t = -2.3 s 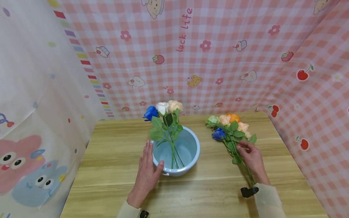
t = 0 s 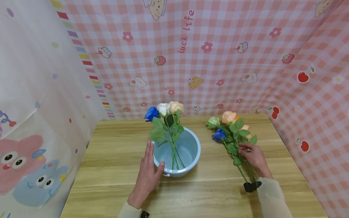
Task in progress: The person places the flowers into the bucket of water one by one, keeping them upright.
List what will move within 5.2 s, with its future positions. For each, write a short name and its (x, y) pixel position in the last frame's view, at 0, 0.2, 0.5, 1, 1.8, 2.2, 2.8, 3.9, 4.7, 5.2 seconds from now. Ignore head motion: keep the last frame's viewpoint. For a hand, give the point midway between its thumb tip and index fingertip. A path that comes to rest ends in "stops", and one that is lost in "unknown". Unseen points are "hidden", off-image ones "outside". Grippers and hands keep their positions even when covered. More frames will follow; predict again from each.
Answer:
peach rose: (230, 121) (232, 117) (233, 113) (234, 108) (238, 101) (243, 98) (246, 93) (243, 83) (224, 76) (207, 80)
right hand: (235, 146) (236, 144) (237, 141) (236, 138) (234, 136) (232, 135) (228, 133) (219, 128) (203, 124) (191, 127)

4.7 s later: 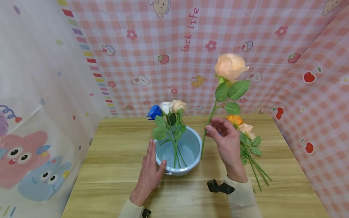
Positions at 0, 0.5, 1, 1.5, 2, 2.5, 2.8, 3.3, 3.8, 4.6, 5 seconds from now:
peach rose: (228, 75) (211, 79) (191, 91) (183, 98) (179, 103) (179, 107) stops
right hand: (206, 123) (193, 126) (184, 133) (181, 137) (179, 138) (178, 139) (184, 135) (208, 130) (230, 132) (246, 138) (247, 142)

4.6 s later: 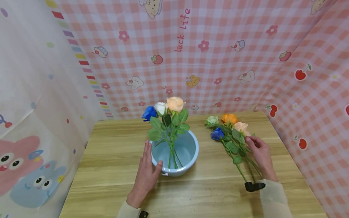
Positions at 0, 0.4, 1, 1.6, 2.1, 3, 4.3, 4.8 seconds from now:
orange rose: (230, 121) (230, 121) (230, 121) (229, 121) (230, 122) (233, 119) (238, 102) (241, 95)
right hand: (241, 136) (243, 140) (240, 147) (240, 150) (240, 152) (243, 150) (243, 141) (241, 137)

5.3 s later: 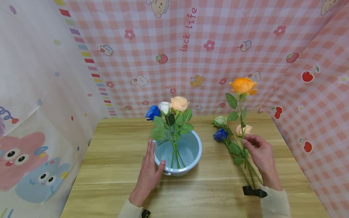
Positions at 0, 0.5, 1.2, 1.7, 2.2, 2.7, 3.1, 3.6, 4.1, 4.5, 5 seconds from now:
orange rose: (243, 90) (236, 85) (210, 80) (187, 78) (169, 76) (157, 84) (157, 97) (155, 102) (152, 106) (152, 108) (152, 110)
right hand: (240, 137) (232, 135) (214, 133) (199, 131) (187, 132) (178, 135) (177, 140) (175, 143) (174, 143) stops

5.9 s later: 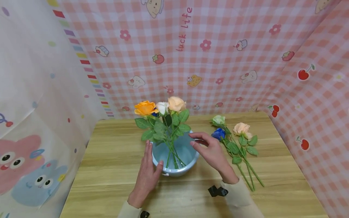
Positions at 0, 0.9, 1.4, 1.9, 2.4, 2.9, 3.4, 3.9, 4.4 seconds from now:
pale green rose: (219, 121) (219, 121) (219, 121) (219, 121) (219, 121) (220, 121) (220, 122) (221, 118) (223, 112)
right hand: (188, 138) (229, 135) (238, 136) (238, 141) (235, 144) (234, 146) (234, 147) (236, 144) (238, 141)

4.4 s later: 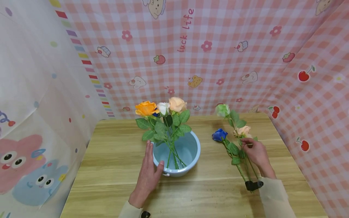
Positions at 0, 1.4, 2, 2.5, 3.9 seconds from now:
pale green rose: (224, 113) (230, 90) (221, 80) (216, 70) (184, 81)
right hand: (238, 142) (229, 130) (219, 124) (210, 119) (182, 125)

